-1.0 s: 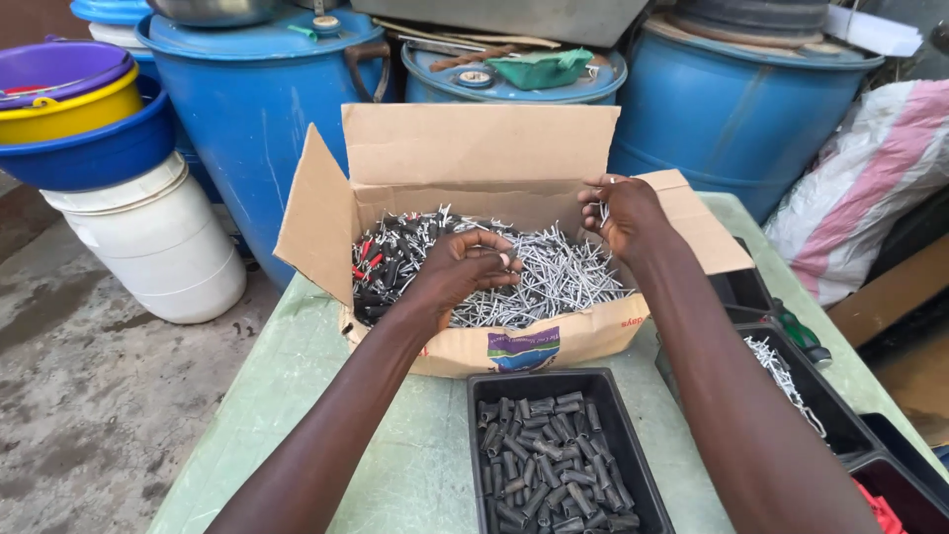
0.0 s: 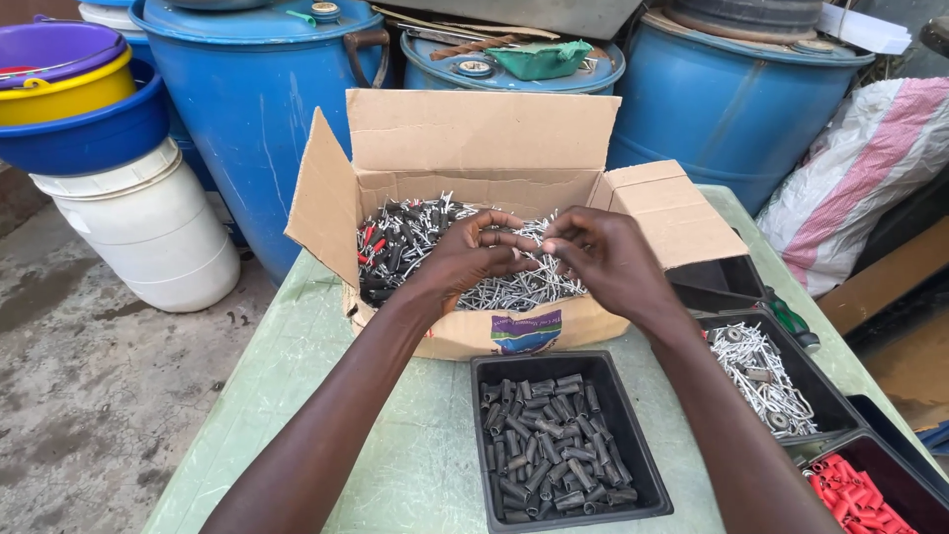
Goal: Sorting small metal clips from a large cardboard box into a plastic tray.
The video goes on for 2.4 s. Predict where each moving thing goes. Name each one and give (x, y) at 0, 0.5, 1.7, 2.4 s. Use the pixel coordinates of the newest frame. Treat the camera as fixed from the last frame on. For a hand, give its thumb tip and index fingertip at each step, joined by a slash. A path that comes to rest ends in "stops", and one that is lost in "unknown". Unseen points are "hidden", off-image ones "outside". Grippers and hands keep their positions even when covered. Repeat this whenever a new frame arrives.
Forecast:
small silver metal clip: (540, 249) (466, 216) (521, 248) (526, 244)
left hand: (520, 261)/(523, 228) (463, 212)/(469, 200) (521, 260)/(527, 244) (519, 260)/(524, 244)
right hand: (550, 249)/(545, 240) (577, 342)/(591, 376) (525, 253)/(523, 237) (529, 234)/(530, 239)

